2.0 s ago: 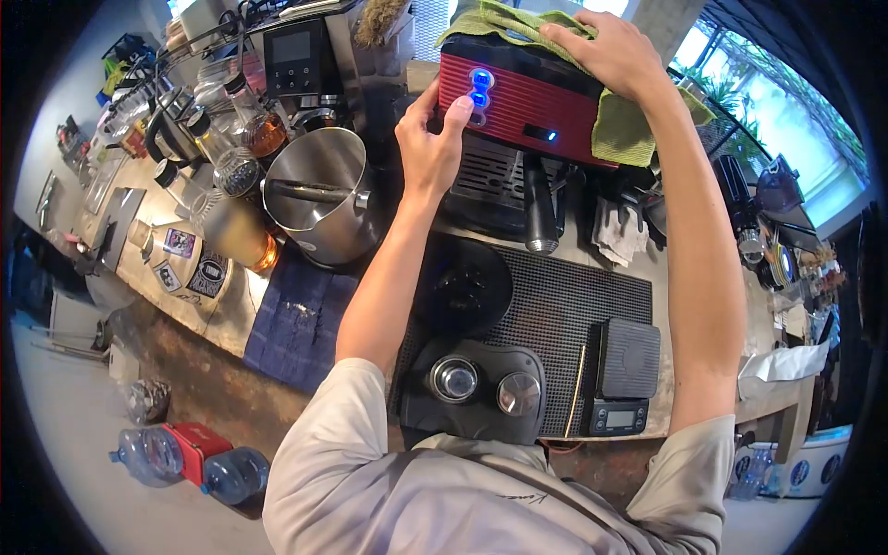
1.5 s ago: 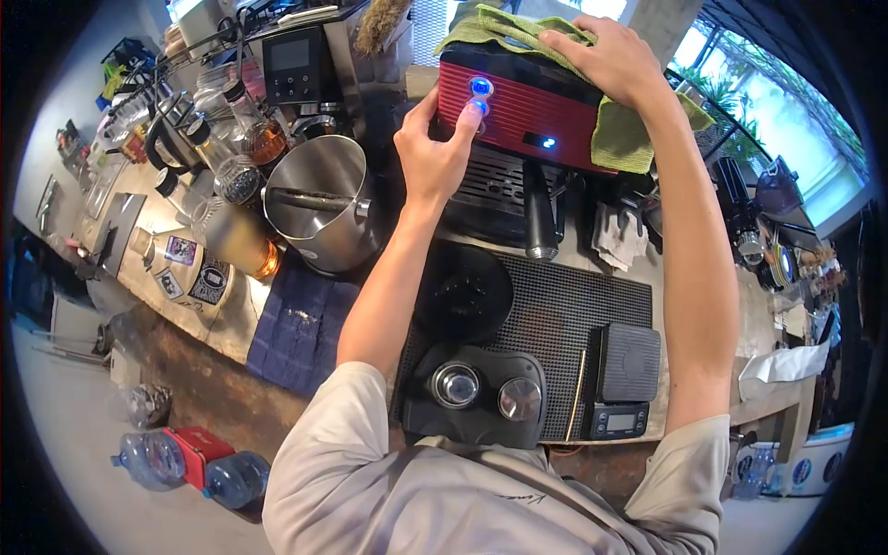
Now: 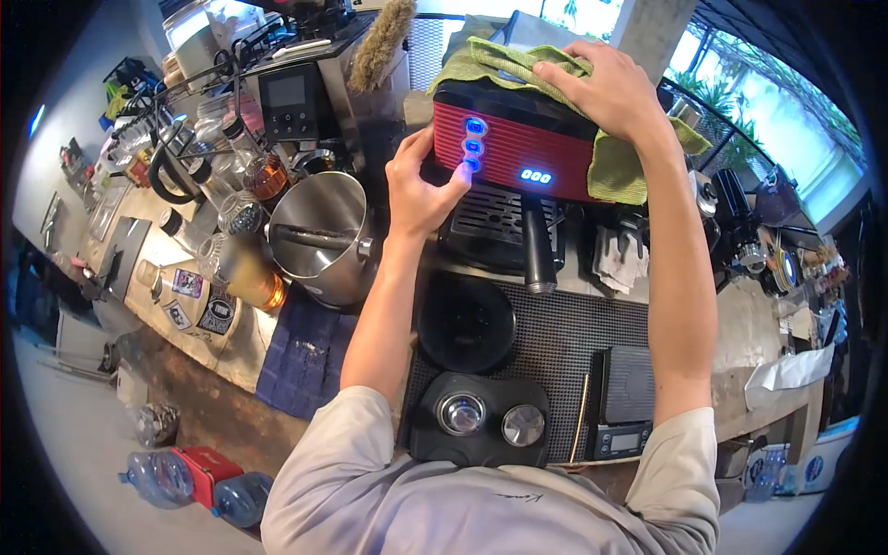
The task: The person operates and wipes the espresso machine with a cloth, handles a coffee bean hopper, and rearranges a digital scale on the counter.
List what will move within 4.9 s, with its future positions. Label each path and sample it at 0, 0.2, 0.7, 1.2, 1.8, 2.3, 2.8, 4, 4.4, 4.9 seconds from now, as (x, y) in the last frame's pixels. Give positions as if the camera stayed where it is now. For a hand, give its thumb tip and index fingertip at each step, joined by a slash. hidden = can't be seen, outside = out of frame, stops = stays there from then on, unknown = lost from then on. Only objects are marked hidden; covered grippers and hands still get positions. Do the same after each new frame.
green cleaning cloth: (606, 139) (606, 139) (606, 139) (606, 139) (606, 139) (636, 137) (738, 465) (658, 408) stops
round black hopper lid: (468, 322) (468, 322) (468, 322) (468, 322) (468, 322) (468, 322) (468, 322) (465, 320) (492, 272) (528, 252)
left hand: (466, 169)/(446, 124) (465, 168)/(446, 124) (464, 165)/(443, 126) (463, 165)/(442, 126) (442, 262)/(431, 239) (420, 340)/(423, 303) (514, 490)/(552, 377) (422, 313)/(408, 291) (452, 254)/(448, 243) (488, 227)/(489, 215)
right hand: (543, 71)/(571, 55) (543, 72)/(571, 53) (542, 72)/(570, 54) (541, 70)/(569, 53) (601, 49)/(615, 25) (666, 129)/(677, 109) (770, 383)/(776, 354) (582, 251)/(588, 226) (601, 199)/(601, 185) (654, 161)/(627, 169)

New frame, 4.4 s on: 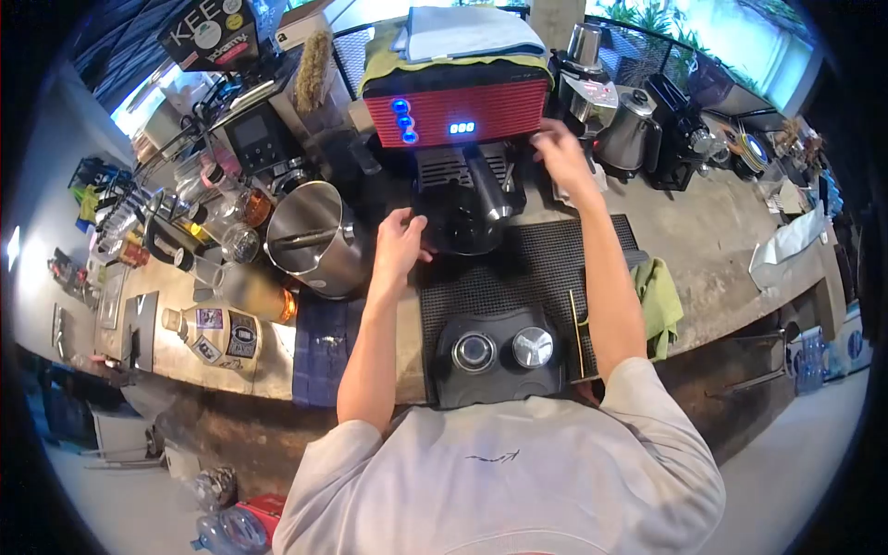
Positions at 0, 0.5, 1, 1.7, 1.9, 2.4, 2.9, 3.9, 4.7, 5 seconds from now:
round black hopper lid: (461, 222) (491, 199) (486, 193) (481, 198) (481, 202) (491, 200) (490, 205) (501, 196) (445, 191) (444, 186)
left hand: (422, 217)/(418, 211) (448, 189)/(447, 180) (442, 183)/(443, 171) (444, 202)/(433, 183) (445, 201)/(437, 184) (455, 193)/(449, 178) (471, 208)/(458, 193) (459, 177)/(459, 181) (400, 175)/(407, 175) (423, 178)/(424, 176)
right hand: (531, 131)/(530, 122) (560, 83)/(545, 99) (544, 85)/(535, 81) (518, 157)/(516, 141) (517, 153)/(513, 136) (530, 166)/(534, 159) (526, 215)/(528, 227) (544, 51)/(538, 81) (526, 208)/(524, 206) (515, 233)/(517, 221)

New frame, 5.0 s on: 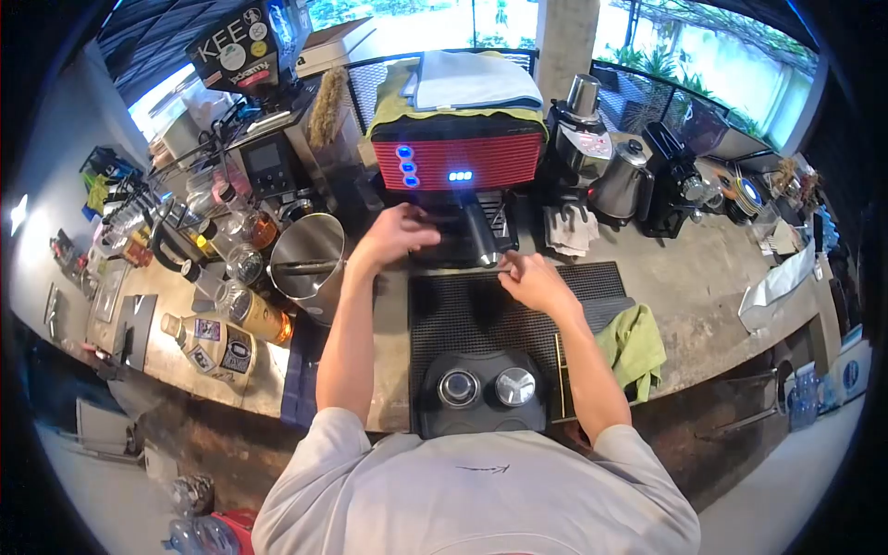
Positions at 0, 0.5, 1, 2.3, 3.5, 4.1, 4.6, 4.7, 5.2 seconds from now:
round black hopper lid: (441, 229) (431, 230) (418, 245) (477, 241) (478, 233) stops
left hand: (422, 219)/(423, 218) (421, 233)/(413, 225) (398, 236)/(390, 239) (447, 234)/(444, 248) (443, 232)/(441, 245) (443, 233)/(440, 245) (442, 233)/(439, 244) (442, 233)/(440, 245) (438, 227)/(436, 237)
right hand: (505, 277)/(508, 266) (529, 251)/(531, 241) (521, 215)/(525, 204) (515, 197)/(520, 187) (540, 117)/(535, 121) stops

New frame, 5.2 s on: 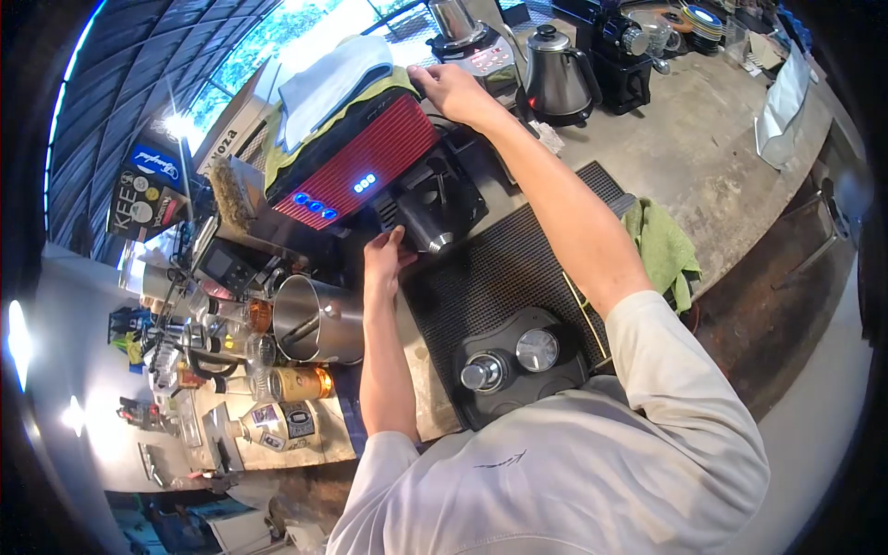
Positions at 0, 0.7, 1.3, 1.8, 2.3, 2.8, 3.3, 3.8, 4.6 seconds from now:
round black hopper lid: (434, 211) (400, 246) (396, 246) (418, 232) (429, 224) (432, 221) (437, 218) stops
left hand: (397, 226)/(403, 235) (377, 246)/(378, 248) (365, 248)/(361, 239) (388, 235)/(385, 221) (395, 228)/(390, 215) (398, 227)/(393, 215) (400, 220)/(381, 206) (453, 238)/(409, 217) (414, 257)/(410, 219)
right hand: (409, 68)/(421, 79) (442, 257)/(444, 272) (433, 251)/(437, 255) (435, 158)/(436, 152) (437, 160)/(440, 161) stops

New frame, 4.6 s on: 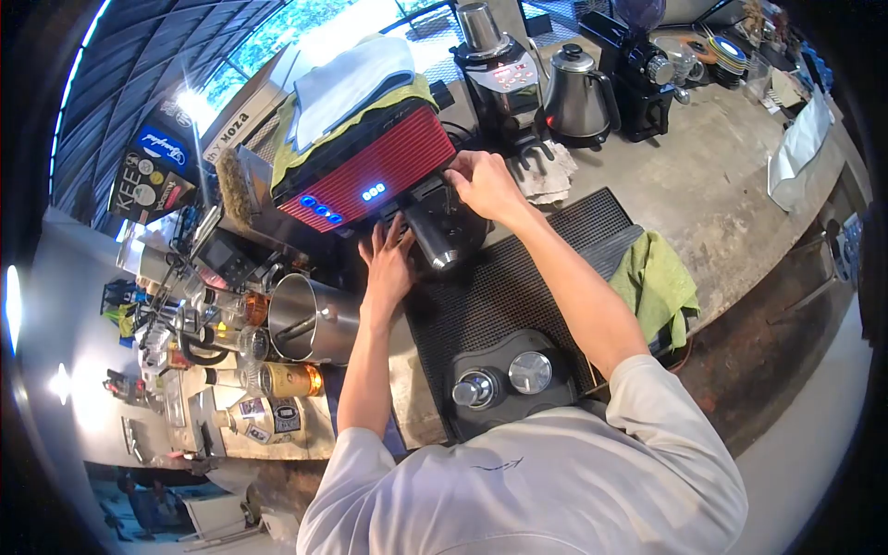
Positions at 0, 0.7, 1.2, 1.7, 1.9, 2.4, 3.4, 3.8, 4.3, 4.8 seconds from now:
round black hopper lid: (445, 232) (442, 229) (414, 241) (403, 239) (408, 239) (401, 245) (352, 422) stops
left hand: (416, 266)/(415, 228) (425, 278)/(420, 248) (390, 273)/(393, 244) (375, 265)/(378, 236) (376, 260)/(378, 233) (374, 280)/(368, 257) (337, 447)/(326, 447) (283, 470)/(253, 490) (231, 417)/(212, 426) (234, 428)/(216, 428)
right hand: (450, 173)/(455, 174) (446, 91)/(442, 80) (420, 85)/(437, 84) (456, 135)/(475, 161) (490, 198)/(508, 205) (524, 290)/(536, 286) (425, 391)/(431, 383) (431, 390)/(435, 382) (442, 390)/(447, 383) (406, 414)/(409, 404)

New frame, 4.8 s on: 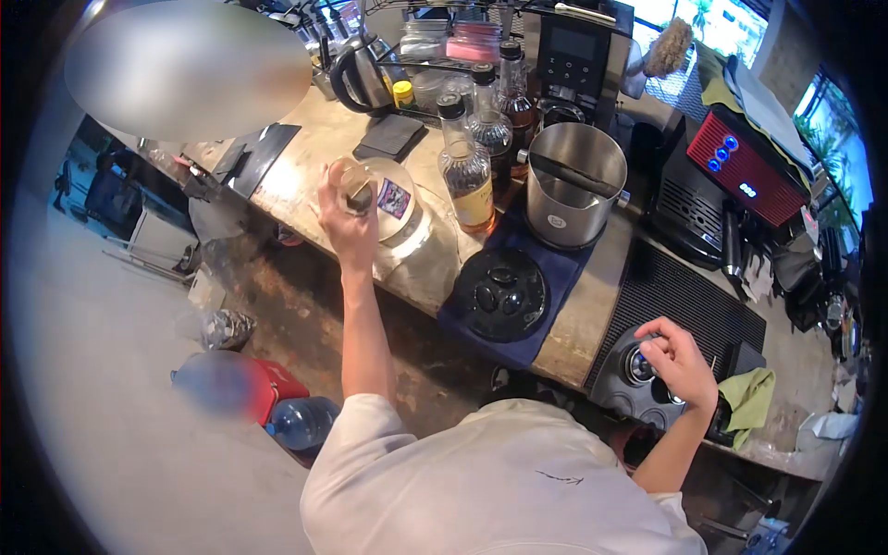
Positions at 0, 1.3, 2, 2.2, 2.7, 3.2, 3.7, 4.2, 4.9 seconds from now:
clear bean hopper with stickers: (380, 205) (660, 293) (769, 319) (769, 319) (755, 281) (768, 270) (759, 265) (761, 272) (749, 272)
left hand: (374, 183)/(345, 163) (648, 296)/(666, 283) (761, 352)/(756, 318) (776, 370)/(771, 319) (765, 296)/(756, 291) (771, 279)/(778, 281) (754, 261)/(769, 264) (770, 282)/(765, 270) (762, 297)/(751, 285)
right hand: (643, 347)/(641, 340) (764, 245)/(765, 235) (800, 389)/(817, 333) (804, 364)/(806, 323) (783, 311)/(791, 290) (789, 315)/(801, 286) (760, 338)/(773, 301) (760, 338)/(770, 307) (750, 331)/(756, 304)

